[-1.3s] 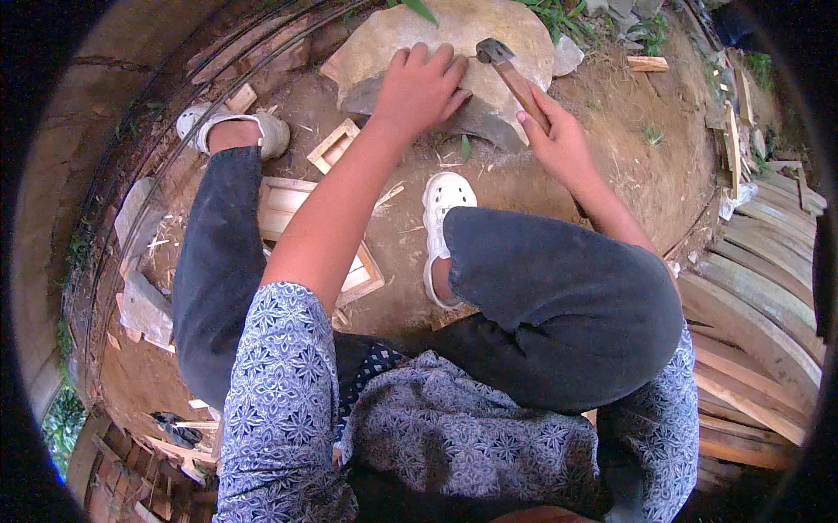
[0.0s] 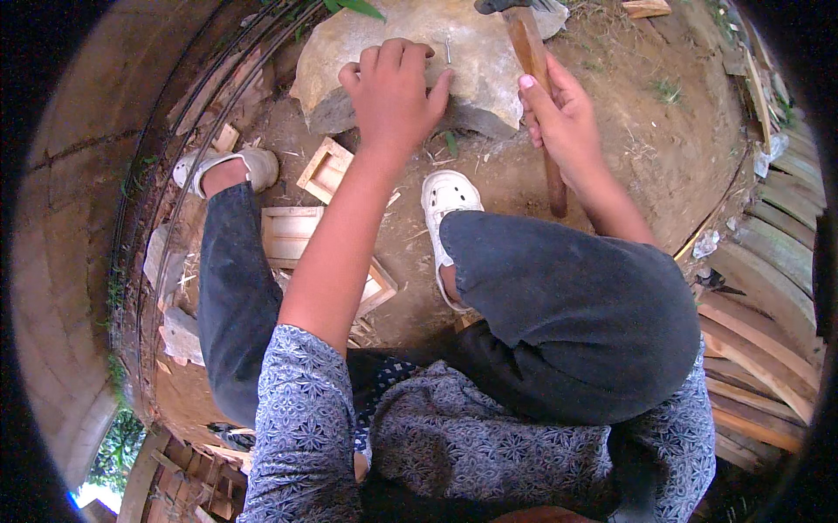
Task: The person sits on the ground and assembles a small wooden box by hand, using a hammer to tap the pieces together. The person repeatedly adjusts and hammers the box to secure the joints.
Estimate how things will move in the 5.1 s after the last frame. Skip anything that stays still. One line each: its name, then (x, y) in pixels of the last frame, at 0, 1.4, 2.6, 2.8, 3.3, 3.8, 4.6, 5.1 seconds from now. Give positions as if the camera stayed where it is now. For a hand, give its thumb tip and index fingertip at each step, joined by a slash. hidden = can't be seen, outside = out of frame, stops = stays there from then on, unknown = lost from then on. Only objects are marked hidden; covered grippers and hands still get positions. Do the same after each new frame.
claw hammer with wooden handle: (534, 72) (481, 65) (517, 91) (522, 70) (505, 79) (516, 80) (511, 75) (528, 68)
left hand: (444, 72)/(428, 57) (388, 47)/(382, 32) (440, 72)/(427, 51) (436, 74)/(424, 53) (440, 73)/(427, 51) (439, 76)/(422, 51) (441, 75)/(429, 51) (439, 76)/(428, 49)
right hand: (521, 77)/(521, 52) (468, 107)/(473, 94) (504, 105)/(510, 76) (502, 86)/(515, 56) (501, 87)/(516, 53) (505, 96)/(514, 59) (501, 88)/(511, 53) (507, 88)/(519, 52)

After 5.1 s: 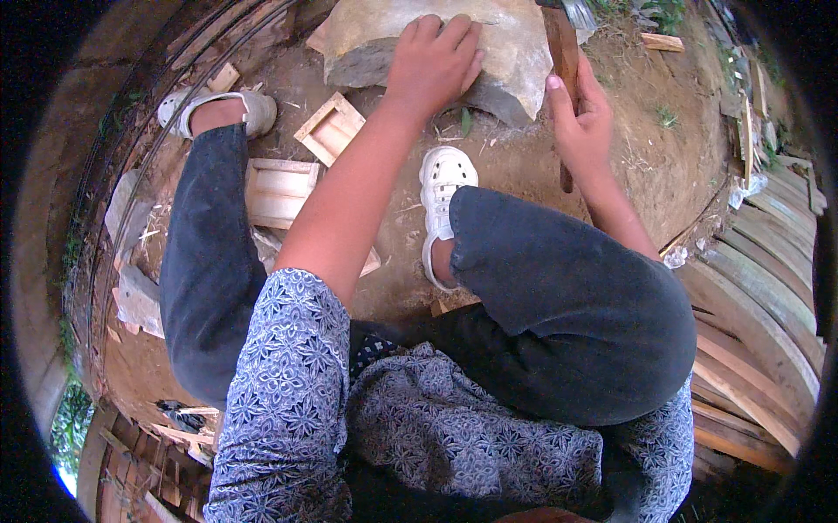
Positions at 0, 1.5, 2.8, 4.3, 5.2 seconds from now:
claw hammer with wooden handle: (566, 68) (556, 66) (551, 63) (552, 67) (551, 79)

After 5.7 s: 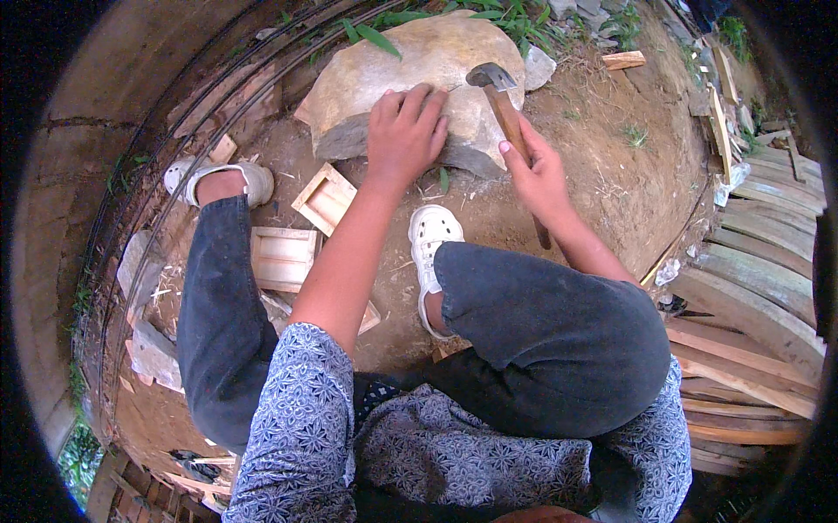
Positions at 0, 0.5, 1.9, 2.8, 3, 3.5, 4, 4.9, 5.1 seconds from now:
claw hammer with wooden handle: (511, 128) (512, 126) (507, 130) (525, 136) (515, 148) (526, 140) (517, 142) (515, 128) (512, 141)
right hand: (503, 145)/(512, 115) (500, 144)/(509, 110) (500, 145)/(509, 109) (512, 152)/(521, 120) (512, 160)/(519, 129) (511, 157)/(522, 127) (505, 160)/(514, 127) (505, 148)/(513, 113) (505, 151)/(511, 120)

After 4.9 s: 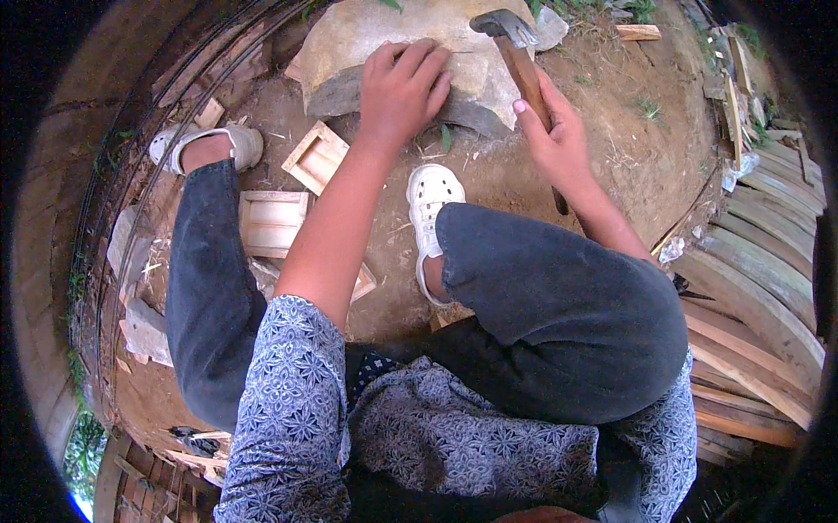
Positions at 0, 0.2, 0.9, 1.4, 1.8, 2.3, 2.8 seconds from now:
claw hammer with wooden handle: (528, 86) (524, 100) (549, 109) (589, 104) (750, 66) (318, 374) (339, 226)
small metal nail: (458, 52) (460, 53) (470, 61) (449, 105) (414, 184) (337, 398) (367, 289)
left hand: (445, 74)/(448, 51) (447, 73)/(450, 52) (456, 64)/(450, 49) (398, 221)/(391, 210) (235, 388)/(218, 352) (328, 412)/(324, 387) (316, 287)/(324, 274)
right hand: (516, 106)/(526, 71) (516, 109)/(524, 78) (533, 117)/(544, 87) (575, 93)/(575, 78) unknown

